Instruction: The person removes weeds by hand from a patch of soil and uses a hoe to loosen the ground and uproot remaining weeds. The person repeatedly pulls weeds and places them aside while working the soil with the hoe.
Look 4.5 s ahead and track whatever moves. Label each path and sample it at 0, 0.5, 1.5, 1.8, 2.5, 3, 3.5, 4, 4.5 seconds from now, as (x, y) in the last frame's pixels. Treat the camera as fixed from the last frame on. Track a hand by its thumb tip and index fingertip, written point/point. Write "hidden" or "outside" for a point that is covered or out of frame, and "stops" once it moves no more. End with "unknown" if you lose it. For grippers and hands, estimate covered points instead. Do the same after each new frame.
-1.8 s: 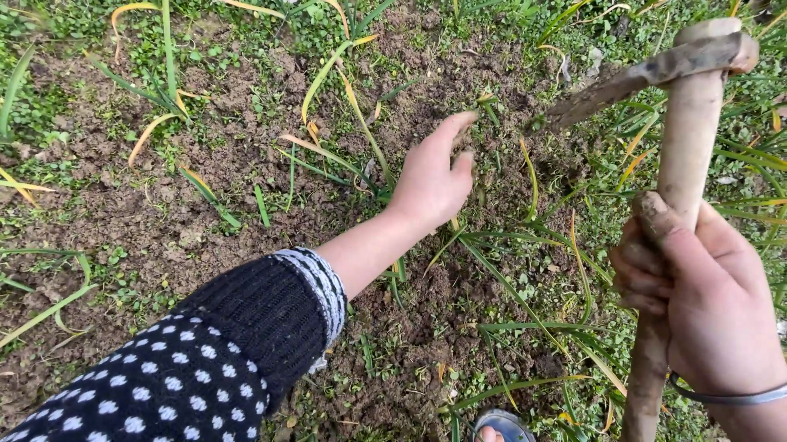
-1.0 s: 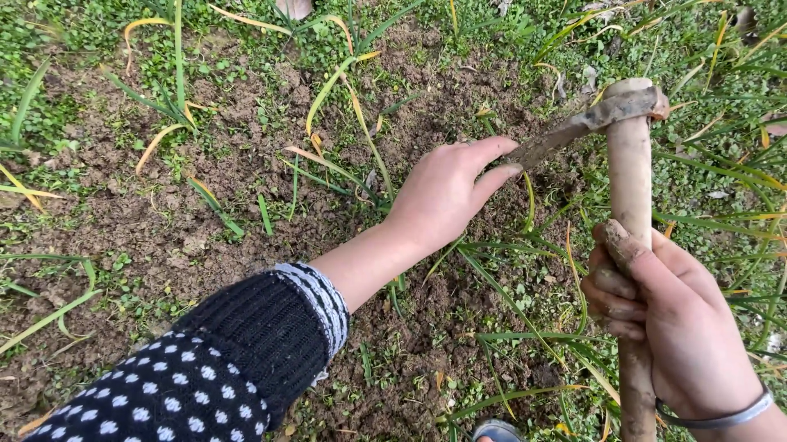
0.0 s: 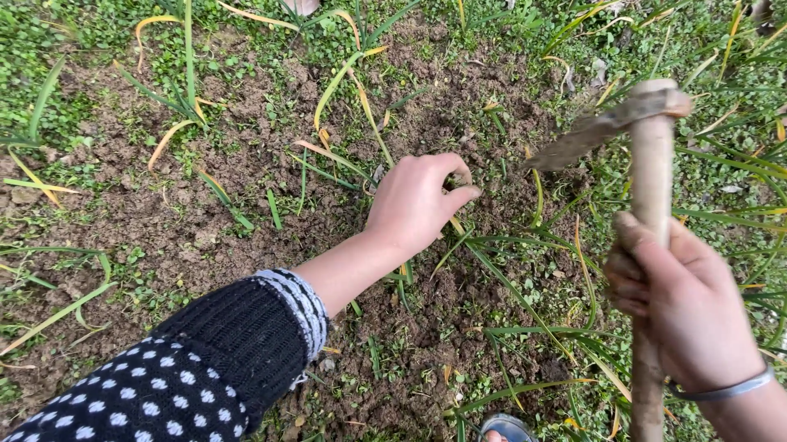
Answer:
wooden-handled hoe: (651, 206) (664, 213) (636, 212) (684, 245) (560, 243) (575, 241) (575, 237) (589, 267) (563, 327)
left hand: (479, 190)/(475, 179) (487, 181)/(483, 171) (500, 238)/(505, 186) (463, 290)/(529, 271) (433, 300)/(444, 286) (408, 301)/(435, 285) (428, 322)/(440, 304) (454, 360)/(479, 334) (452, 369)/(500, 336)
right hand: (620, 225)/(626, 247) (637, 233)/(644, 254) (626, 241)/(623, 274) (666, 264)/(646, 276) (552, 239)/(548, 269) (563, 257)/(565, 286) (557, 236)/(563, 282) (580, 262)/(582, 309) (557, 288)/(545, 326)

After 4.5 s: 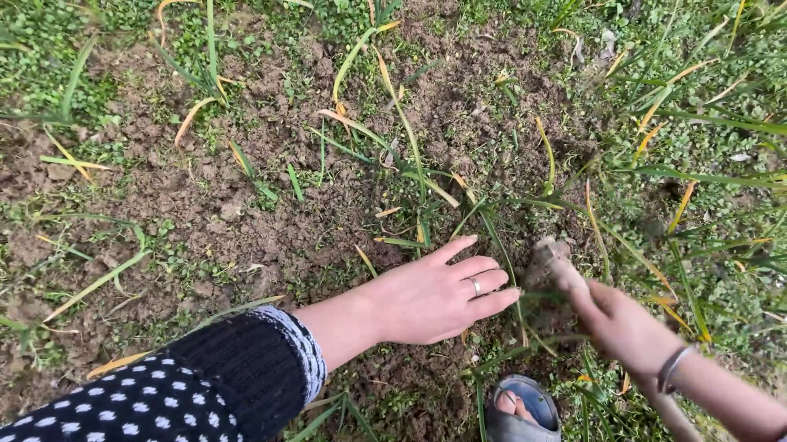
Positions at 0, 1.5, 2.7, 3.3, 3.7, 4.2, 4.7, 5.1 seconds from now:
wooden-handled hoe: (574, 287) (632, 281) outside (750, 414) outside outside (733, 311) (764, 277)
left hand: (468, 327)/(515, 294) (477, 316)/(523, 282) (492, 328)/(542, 302) (493, 375)/(546, 353) (479, 364)/(531, 340) (477, 344)/(530, 313) (502, 311)/(557, 274) (495, 307)/(546, 274)
right hand: (569, 248)/(556, 290) (619, 270)/(627, 310) (786, 354)/(776, 400) (777, 387)/(731, 428) outside outside/(734, 329) (767, 272)/(776, 269) outside/(730, 280)

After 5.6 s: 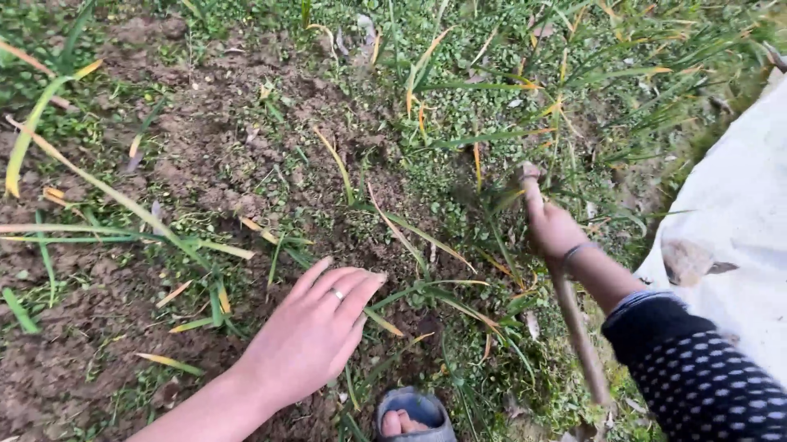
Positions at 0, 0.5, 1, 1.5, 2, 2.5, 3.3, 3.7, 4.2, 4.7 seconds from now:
wooden-handled hoe: (539, 221) (557, 172) (556, 118) (536, 81) (502, 77) (573, 114) (447, 122) (462, 121) (496, 140) (485, 184)
left hand: (364, 324)/(384, 279) (344, 311)/(363, 268) (344, 312)/(366, 270) (344, 306)/(365, 267) (343, 310)/(371, 271) (330, 318)/(357, 272) (312, 344)/(347, 294) (308, 344)/(340, 293) (306, 349)/(339, 297) (312, 339)/(348, 292)
right hand: (532, 186)/(530, 229) (541, 129)/(548, 190) (548, 117)/(551, 144) (513, 60)/(524, 108) (488, 71)/(496, 115) (544, 69)/(561, 147) (433, 132)/(465, 164) (447, 127)/(475, 168) (485, 143)/(485, 160) (482, 186)/(481, 213)

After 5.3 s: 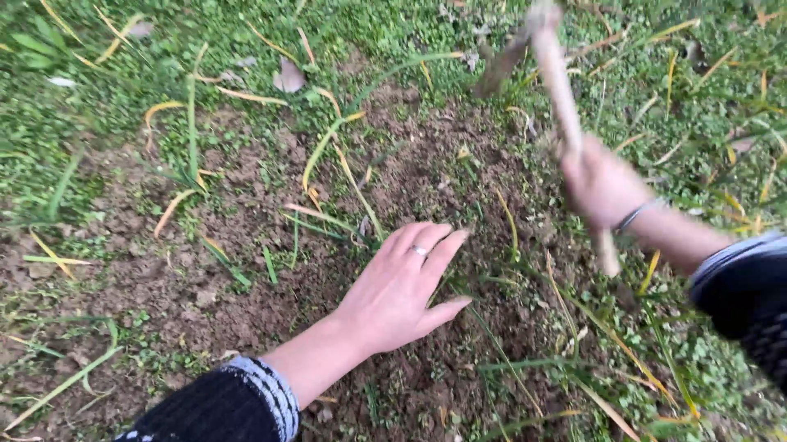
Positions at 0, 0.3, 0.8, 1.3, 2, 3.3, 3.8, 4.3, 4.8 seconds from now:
wooden-handled hoe: (563, 104) (561, 105) (531, 115) (541, 125) (546, 183) (531, 194) (563, 197) stops
left hand: (469, 303)/(464, 231) (423, 301)/(411, 237) (439, 312)/(427, 244) (425, 322)/(412, 255) (401, 343)/(394, 277) (396, 357)/(397, 298) (457, 271)/(459, 214) (498, 206)/(464, 158) (498, 194)/(463, 153)
right hand: (564, 153)/(568, 174) (563, 130)/(573, 160) (541, 156)/(541, 172) (549, 160)/(546, 174) (558, 243)/(575, 274) (533, 238)/(535, 258) (579, 241)/(583, 262) (587, 261)/(583, 285) (582, 269)/(578, 292)

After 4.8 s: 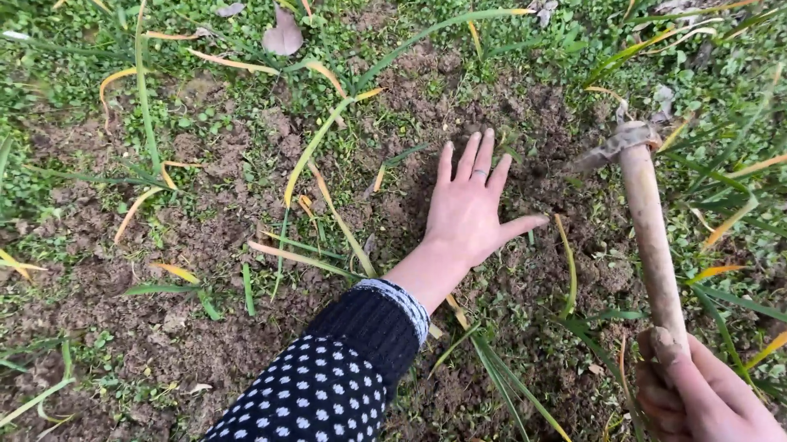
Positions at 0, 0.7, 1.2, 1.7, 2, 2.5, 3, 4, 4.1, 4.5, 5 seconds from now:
wooden-handled hoe: (649, 231) (645, 236) (645, 233) (645, 235) (665, 261) (662, 287) (657, 315) (765, 310) outside outside (785, 291)
muddy clump of weeds: hidden hidden hidden hidden hidden hidden hidden (468, 266) (451, 234) (467, 183) (467, 176)
left hand: (550, 218)/(508, 151) (559, 247)/(500, 173) (571, 250)/(523, 164) (576, 242)/(504, 169) (536, 346)/(499, 249) (547, 263)/(481, 155) (559, 225)/(555, 219) (474, 247)/(471, 206) (443, 202)/(456, 218) (464, 188)/(472, 154) (461, 158)/(463, 166)
right hand: (655, 332)/(642, 361) (656, 343)/(636, 349) (650, 338)/(637, 356) (639, 331)/(640, 352) (629, 213)/(631, 215) (635, 347)/(622, 328) (626, 382)/(618, 378) (700, 359)/(692, 345) (774, 339)/(758, 315) (771, 345)/(740, 306) (749, 345)/(714, 305)

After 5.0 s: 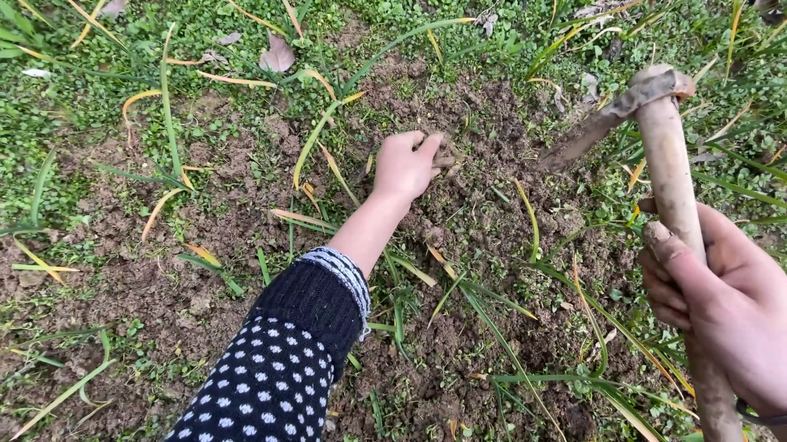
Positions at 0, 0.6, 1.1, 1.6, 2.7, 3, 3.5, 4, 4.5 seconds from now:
wooden-handled hoe: (674, 190) (645, 207) (623, 216) (618, 217) (592, 153) (520, 191) (544, 170) (632, 114) (628, 91)
left hand: (436, 140)/(439, 147) (440, 146)/(429, 133) (450, 183)/(434, 183) (511, 295)/(503, 244) (401, 218)/(417, 199) (405, 211)/(386, 175) (397, 195)/(382, 195) (419, 220)/(397, 182) (411, 216)/(384, 186)
right hand: (657, 234)/(633, 213) (634, 256)/(610, 232) (613, 265)/(610, 269) (607, 263)/(601, 270) (566, 202)/(559, 188) (512, 221)/(516, 229) (548, 209)/(546, 240) (620, 162)/(607, 190) (625, 151)/(627, 165)

